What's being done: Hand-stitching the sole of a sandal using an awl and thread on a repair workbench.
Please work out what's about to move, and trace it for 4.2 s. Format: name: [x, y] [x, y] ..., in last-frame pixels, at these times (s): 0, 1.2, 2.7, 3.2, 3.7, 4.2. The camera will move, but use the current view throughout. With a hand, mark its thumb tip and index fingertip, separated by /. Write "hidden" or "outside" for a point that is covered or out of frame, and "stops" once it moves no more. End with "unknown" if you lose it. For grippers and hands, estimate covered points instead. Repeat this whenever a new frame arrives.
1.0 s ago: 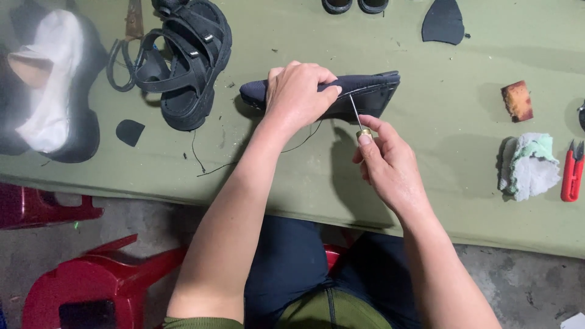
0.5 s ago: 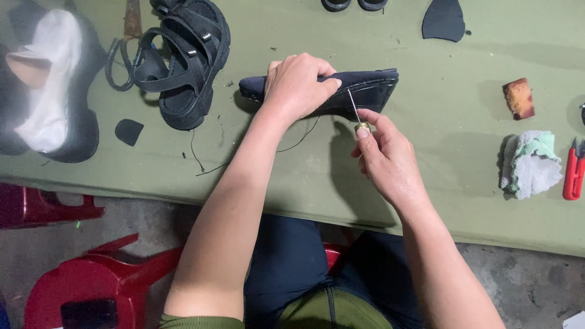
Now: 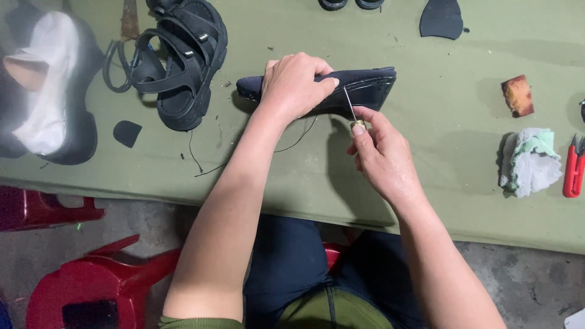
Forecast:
dark navy slip-on sandal: [317, 90] [317, 92] [316, 93] [315, 97] [314, 99] [311, 106]
stitching awl with brass collar: [357, 125] [352, 131] [352, 134] [349, 142] [346, 148] [347, 150]
black thread: [283, 150] [283, 150] [284, 147] [229, 164] [230, 162] [232, 159]
left hand: [329, 82]/[329, 93] [330, 93]/[328, 83] [326, 105]/[327, 93] [325, 110]/[324, 98] [323, 117]/[323, 108] [320, 132]/[322, 127]
right hand: [358, 129]/[351, 112] [351, 140]/[350, 117] [354, 141]/[347, 121] [351, 145]/[345, 128] [346, 155]/[343, 137] [349, 174]/[350, 145]

